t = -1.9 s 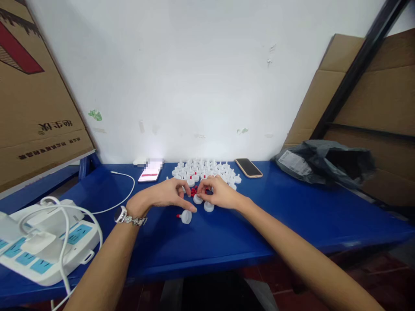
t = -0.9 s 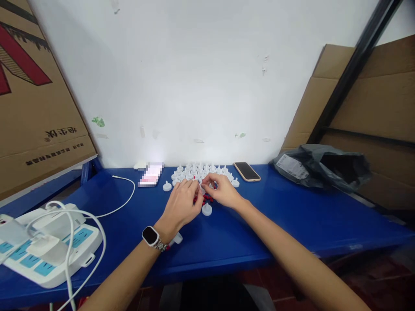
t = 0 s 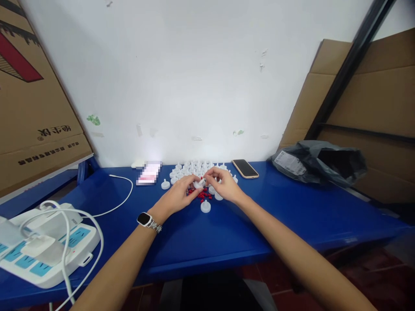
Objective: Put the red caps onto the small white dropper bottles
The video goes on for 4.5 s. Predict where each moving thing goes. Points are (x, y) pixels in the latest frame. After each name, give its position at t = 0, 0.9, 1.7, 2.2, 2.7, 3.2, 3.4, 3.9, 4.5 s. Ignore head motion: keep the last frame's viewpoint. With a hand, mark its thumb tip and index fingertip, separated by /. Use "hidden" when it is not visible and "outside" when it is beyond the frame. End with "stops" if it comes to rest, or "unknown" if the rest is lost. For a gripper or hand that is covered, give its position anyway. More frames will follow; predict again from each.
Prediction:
white dropper top: (198, 184) (201, 183) (199, 176) (194, 179) (191, 180) (192, 181) (191, 181) hidden hidden
left hand: (201, 188)/(202, 183) (204, 188)/(205, 183) (201, 183)/(199, 169) (185, 187)/(184, 185) (182, 188)/(181, 188) (182, 189)/(182, 190) (184, 185)/(183, 186) (190, 184)/(189, 186) (191, 187)/(193, 184)
right hand: (206, 178)/(205, 180) (206, 175)/(206, 176) (204, 171)/(211, 174) (198, 174)/(198, 175) (192, 176)/(191, 176) (194, 176)/(192, 177) (196, 178)/(194, 177) (197, 192)/(198, 193) (198, 191)/(200, 191)

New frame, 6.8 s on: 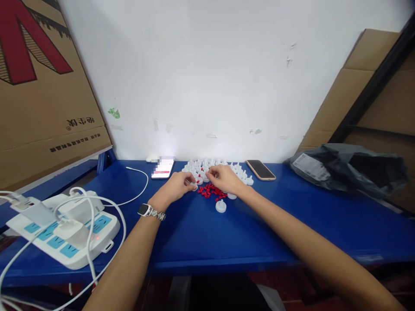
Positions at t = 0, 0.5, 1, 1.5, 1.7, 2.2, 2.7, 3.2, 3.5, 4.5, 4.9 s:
white dropper top: (194, 187) (194, 176) (190, 175) (196, 178) (196, 178) (205, 178) (208, 172) (208, 172) (208, 178) hidden hidden
left hand: (198, 188)/(196, 185) (190, 182)/(194, 176) (196, 179)/(191, 171) (202, 181)/(201, 177) (204, 181)/(202, 178) (212, 182)/(212, 178) (212, 176)/(211, 168) (213, 178)/(212, 166) (200, 185)/(199, 183) (198, 182)/(198, 180) (215, 189)/(211, 186)
right hand: (208, 174)/(209, 180) (199, 170)/(200, 173) (191, 169)/(194, 172) (209, 198)/(210, 195) (210, 195)/(213, 197) (212, 172)/(214, 174) (214, 166)/(219, 171) (215, 166)/(219, 177) (214, 174)/(215, 180) (210, 185)/(211, 186) (222, 195)/(222, 199)

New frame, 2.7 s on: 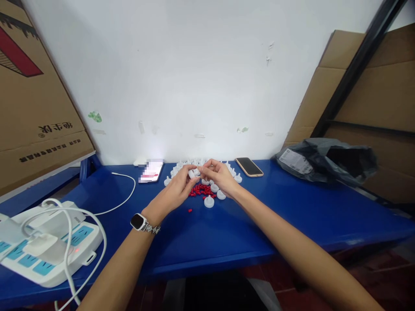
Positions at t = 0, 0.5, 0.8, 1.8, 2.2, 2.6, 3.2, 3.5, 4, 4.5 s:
white dropper top: hidden hidden (187, 190) (187, 187) (186, 187) (191, 183) (193, 181) (193, 178) (196, 179) (202, 182)
small red cap: (190, 211) (190, 211) (190, 211) (190, 211) (190, 211) (190, 211) (204, 184) (200, 173) (201, 175) hidden
left hand: (197, 178)/(197, 169) (199, 179)/(198, 167) (188, 187)/(187, 185) (186, 185)/(186, 182) (202, 190)/(198, 187) (200, 185)/(197, 188) (199, 183)/(196, 186) (199, 181)/(196, 184) (201, 182)/(199, 185) (205, 186)/(206, 185)
right hand: (199, 168)/(205, 172) (200, 168)/(205, 178) (201, 175)/(203, 181) (198, 186)/(199, 187) (209, 196)/(209, 200) (202, 204)/(208, 200) (205, 186)/(207, 191) (199, 175)/(199, 180) (203, 175)/(205, 180) (207, 175)/(211, 184)

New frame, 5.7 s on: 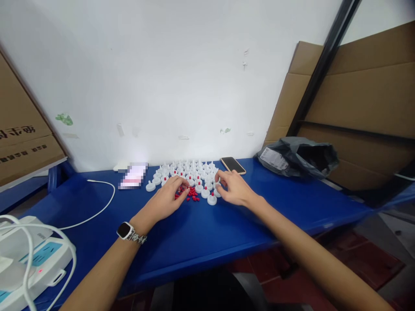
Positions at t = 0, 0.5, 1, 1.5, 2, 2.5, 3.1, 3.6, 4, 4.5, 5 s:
white dropper top: hidden (192, 182) (185, 184) (183, 182) (184, 183) (185, 184) (179, 181) (180, 181) (180, 181) (180, 181) hidden
left hand: (190, 189)/(191, 189) (197, 192)/(196, 180) (187, 188)/(190, 184) (186, 187)/(189, 182) (188, 187)/(192, 181) (190, 187)/(194, 181) (171, 183)/(172, 181) (169, 184)/(171, 185) (169, 184)/(172, 183) (167, 179)/(168, 181) (181, 184)/(180, 174)
right hand: (217, 187)/(217, 184) (214, 182)/(213, 182) (197, 201)/(201, 198) (190, 174)/(193, 176) (189, 176)/(194, 182) (189, 177)/(196, 183) (182, 175)/(184, 178) (181, 175)/(184, 177) (180, 175)/(184, 177) (181, 165)/(181, 166) (178, 173)/(178, 175)

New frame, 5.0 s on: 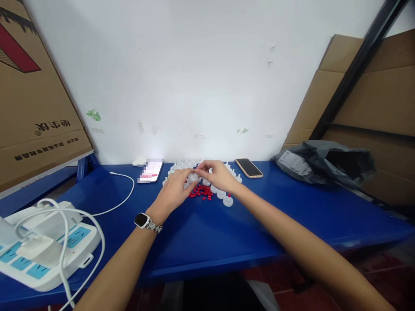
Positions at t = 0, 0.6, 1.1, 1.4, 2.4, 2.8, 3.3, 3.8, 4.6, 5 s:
white dropper top: (193, 177) (196, 182) (195, 181) (195, 180) (191, 181) (192, 183) (198, 182) (201, 182) (203, 181) (206, 176)
left hand: (199, 182)/(198, 172) (201, 186)/(200, 178) (199, 185)/(197, 178) (198, 184)/(197, 178) (197, 184)/(196, 181) (199, 186)/(197, 182) (204, 188)/(204, 183) (206, 185)/(208, 179) (207, 186)/(211, 180) (195, 179)/(196, 170)
right hand: (197, 170)/(197, 172) (207, 173)/(209, 170) (205, 165)/(205, 167) (208, 168)/(207, 170) (206, 172)/(206, 173) (209, 198)/(213, 195) (210, 174)/(210, 177) (208, 174)/(209, 181) (207, 176)/(207, 185) (210, 168)/(210, 174)

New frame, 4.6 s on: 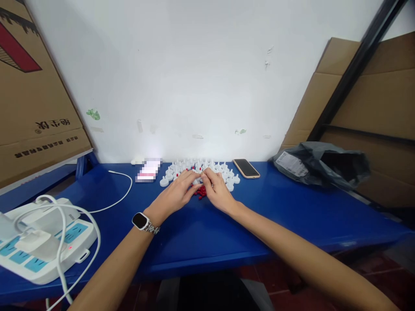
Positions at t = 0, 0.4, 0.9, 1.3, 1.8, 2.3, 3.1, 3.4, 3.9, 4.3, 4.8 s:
white dropper top: hidden hidden hidden hidden hidden (185, 184) (188, 179) (193, 179) (196, 179) (195, 179) (201, 176)
left hand: (201, 185)/(206, 179) (191, 178)/(192, 170) (188, 180)/(189, 179) (188, 180)/(189, 180) (188, 180)/(189, 180) (195, 182)/(196, 173) (195, 182)/(194, 178) (198, 183)/(200, 178) (201, 185)/(202, 175) (199, 184)/(200, 172) (189, 179)/(190, 168)
right hand: (202, 176)/(202, 184) (205, 168)/(206, 174) (201, 172)/(202, 175) (198, 171)/(200, 174) (199, 171)/(199, 167) (201, 173)/(200, 174) (199, 191)/(200, 192) (201, 173)/(202, 174) (200, 173)/(203, 174) (198, 175)/(204, 177) (202, 173)/(202, 173)

